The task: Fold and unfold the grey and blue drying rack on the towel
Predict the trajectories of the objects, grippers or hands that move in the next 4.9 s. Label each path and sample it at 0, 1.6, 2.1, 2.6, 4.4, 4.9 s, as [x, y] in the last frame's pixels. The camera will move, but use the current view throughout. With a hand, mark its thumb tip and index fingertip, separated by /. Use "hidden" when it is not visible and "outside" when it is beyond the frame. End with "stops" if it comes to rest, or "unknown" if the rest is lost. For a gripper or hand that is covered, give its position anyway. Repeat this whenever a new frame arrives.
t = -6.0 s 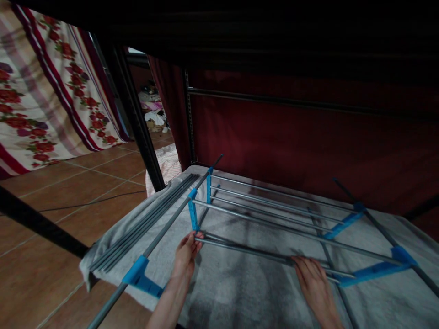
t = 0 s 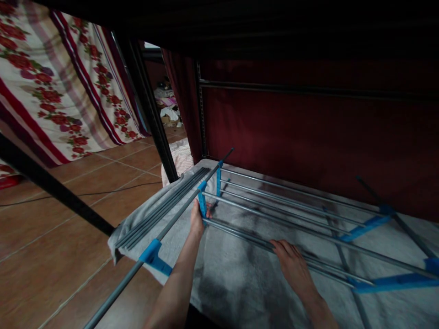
grey and blue drying rack: [281, 224] [280, 224] [278, 226] hidden [277, 226] [267, 217]
grey metal rod: [268, 245] [269, 241] [270, 241] [272, 239] [270, 238] [341, 250]
right hand: [278, 253]/[269, 243] [212, 220]/[206, 214] [210, 219]/[206, 216] [210, 218]/[205, 215] [211, 221]/[207, 210] [331, 271]/[330, 257]

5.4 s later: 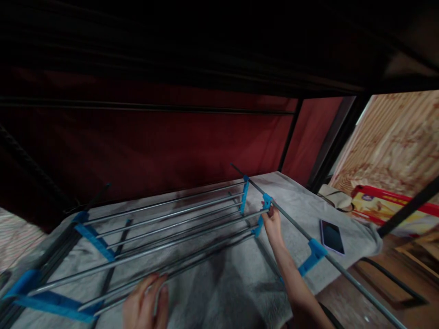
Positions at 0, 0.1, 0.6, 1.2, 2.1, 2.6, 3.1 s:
left hand: [172, 287]/[177, 277] [192, 269]/[198, 257] [217, 229]/[223, 219] [214, 228]/[223, 219] [215, 226]/[222, 220] [215, 226]/[221, 222] [219, 223]/[221, 225]

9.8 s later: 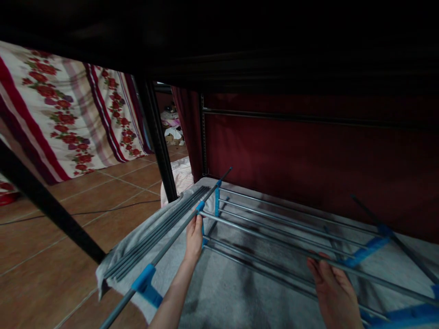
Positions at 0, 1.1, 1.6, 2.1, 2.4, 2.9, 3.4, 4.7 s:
grey and blue drying rack: [276, 240] [276, 241] [280, 238] [283, 237] [276, 235] [279, 231] [276, 229] [276, 231]
grey metal rod: [286, 246] [284, 246] [282, 239] [281, 238] [273, 234] [274, 233] [268, 230] [270, 231]
right hand: [322, 265]/[322, 266] [321, 263]/[321, 265] [319, 255]/[315, 256] [321, 254]/[313, 254] [327, 261]/[315, 256] [427, 302]/outside [421, 294]/[426, 280] [418, 294]/[426, 281]

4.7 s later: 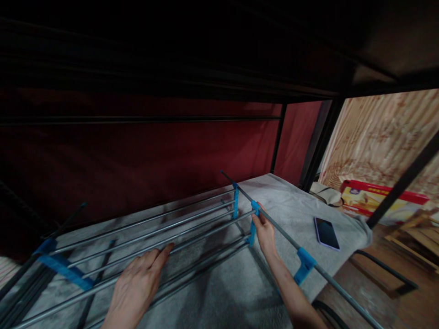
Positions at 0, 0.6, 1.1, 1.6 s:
right hand: [253, 215]/[256, 204] [254, 215]/[256, 204] [252, 215]/[255, 205] [252, 224]/[255, 213]

